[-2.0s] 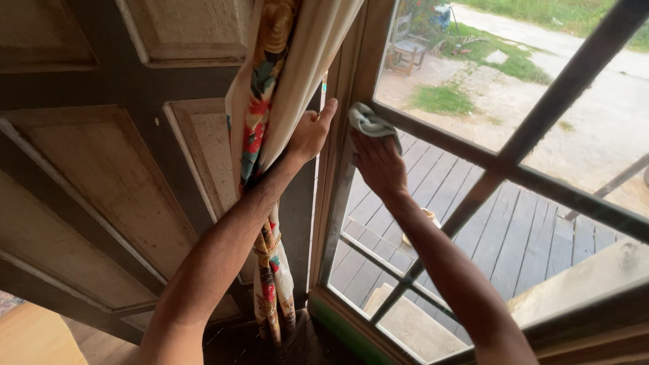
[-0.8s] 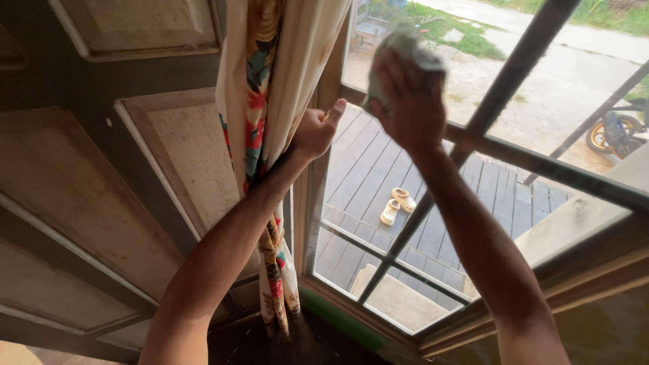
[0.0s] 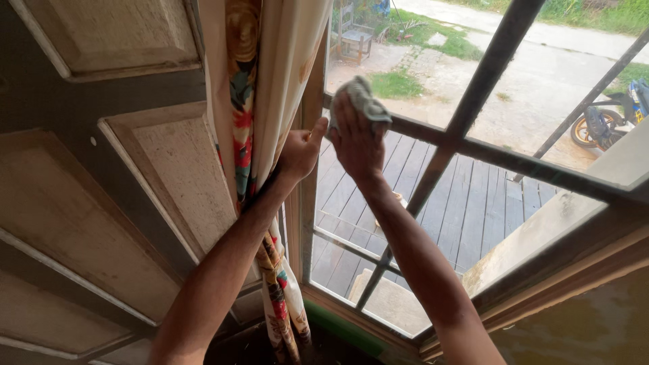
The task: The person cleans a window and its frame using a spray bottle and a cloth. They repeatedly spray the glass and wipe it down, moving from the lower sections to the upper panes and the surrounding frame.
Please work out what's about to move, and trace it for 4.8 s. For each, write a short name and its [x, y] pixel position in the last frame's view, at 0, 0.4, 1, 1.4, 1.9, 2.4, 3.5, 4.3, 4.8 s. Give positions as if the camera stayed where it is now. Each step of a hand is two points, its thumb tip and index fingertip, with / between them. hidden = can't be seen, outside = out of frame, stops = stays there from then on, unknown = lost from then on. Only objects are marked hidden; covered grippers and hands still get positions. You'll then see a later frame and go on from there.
pale green cloth: [363, 104] [359, 134] [436, 140] [350, 110] [345, 142] [452, 128] [554, 221] [378, 141] [327, 183]
cream floral curtain: [250, 130] [250, 140] [260, 138] [259, 147] [258, 144] [272, 149] [283, 146] [256, 155] [253, 162]
left hand: [325, 121]/[312, 155] [327, 131]/[315, 162] [336, 133]/[316, 164] [323, 143]/[310, 174] [321, 150]/[317, 175] [349, 157]/[343, 188] [391, 157]/[388, 188] [311, 160]/[311, 190] [306, 173]/[302, 199]
right hand: [333, 127]/[339, 101] [354, 168]/[343, 142] [394, 155]/[418, 132] [330, 137]/[330, 112] [343, 175]/[333, 150] [426, 156]/[423, 134] [499, 219]/[535, 203] [353, 163]/[353, 139] [332, 206]/[318, 188]

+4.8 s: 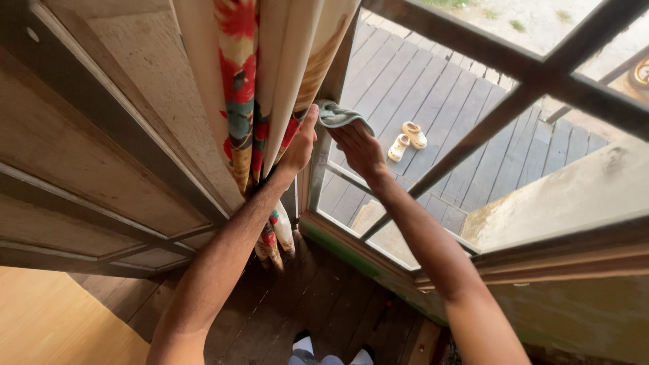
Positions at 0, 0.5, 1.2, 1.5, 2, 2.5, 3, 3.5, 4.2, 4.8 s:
pale green cloth: [341, 117] [465, 114] [392, 31] [362, 73] outside [558, 108] [435, 53] [370, 82] [583, 99] [559, 62]
cream floral curtain: [253, 86] [264, 67] [272, 81] [271, 75] [285, 68] [287, 50] [261, 61] [264, 65] [293, 79] [288, 86]
left hand: [315, 106]/[309, 135] [329, 94]/[319, 126] [333, 86]/[318, 121] [335, 83]/[322, 117] [364, 64]/[353, 99] [363, 68]/[352, 101] [329, 69]/[322, 106] [333, 83]/[317, 117] [373, 87]/[357, 112] [364, 70]/[350, 105]
right hand: [343, 144]/[329, 122] [428, 133]/[436, 109] [354, 73]/[354, 40] [350, 104]/[341, 79] [418, 51]/[427, 8] [491, 113]/[540, 93] [387, 73]/[403, 44] [359, 115]/[352, 87] [501, 119]/[544, 83] [472, 65]/[537, 33]

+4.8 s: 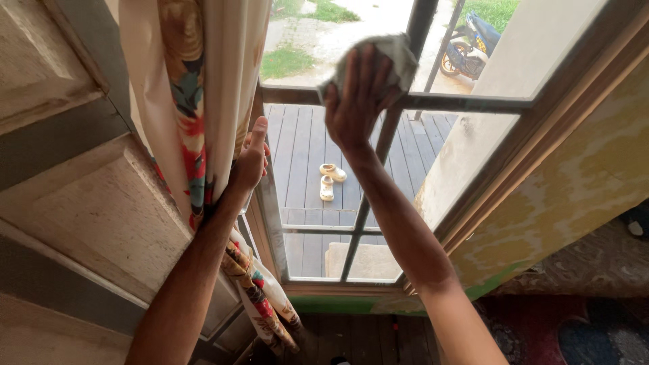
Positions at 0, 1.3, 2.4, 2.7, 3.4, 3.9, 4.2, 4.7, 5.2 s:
pale green cloth: [377, 65] [518, 76] [522, 54] [508, 11] outside outside outside outside outside
cream floral curtain: [205, 157] [251, 160] [236, 150] [236, 150] [219, 146] [153, 130] [132, 135] [134, 139] [132, 146]
left hand: [261, 120]/[263, 151] [372, 122]/[365, 156] outside/[444, 50] outside/[389, 36] outside/[271, 45] outside/[204, 52] [173, 7]/[191, 60] [173, 6]/[168, 21] outside/[189, 28]
right hand: [331, 86]/[356, 54] [464, 101]/[493, 67] [473, 83]/[496, 49] [443, 42]/outside outside outside [188, 45]/[170, 6] [206, 18]/outside [228, 37]/[213, 7]

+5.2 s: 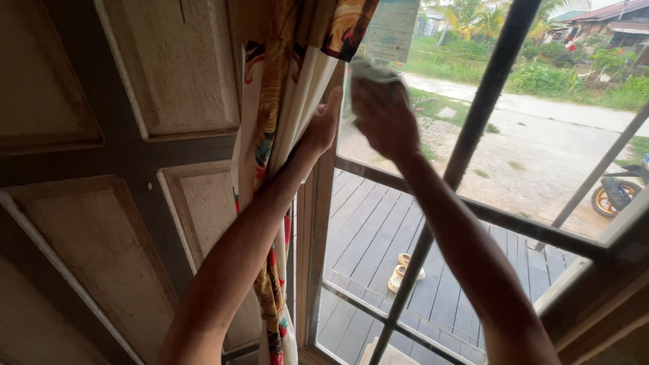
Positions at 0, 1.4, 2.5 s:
pale green cloth: [374, 77] [492, 72] [386, 63]
cream floral curtain: [266, 177] [294, 162] [266, 161]
left hand: [341, 88]/[335, 113] [361, 52]/[347, 45] [345, 67]/[328, 101]
right hand: [359, 124]/[356, 103] [439, 97]/[460, 70] [362, 107]/[365, 80]

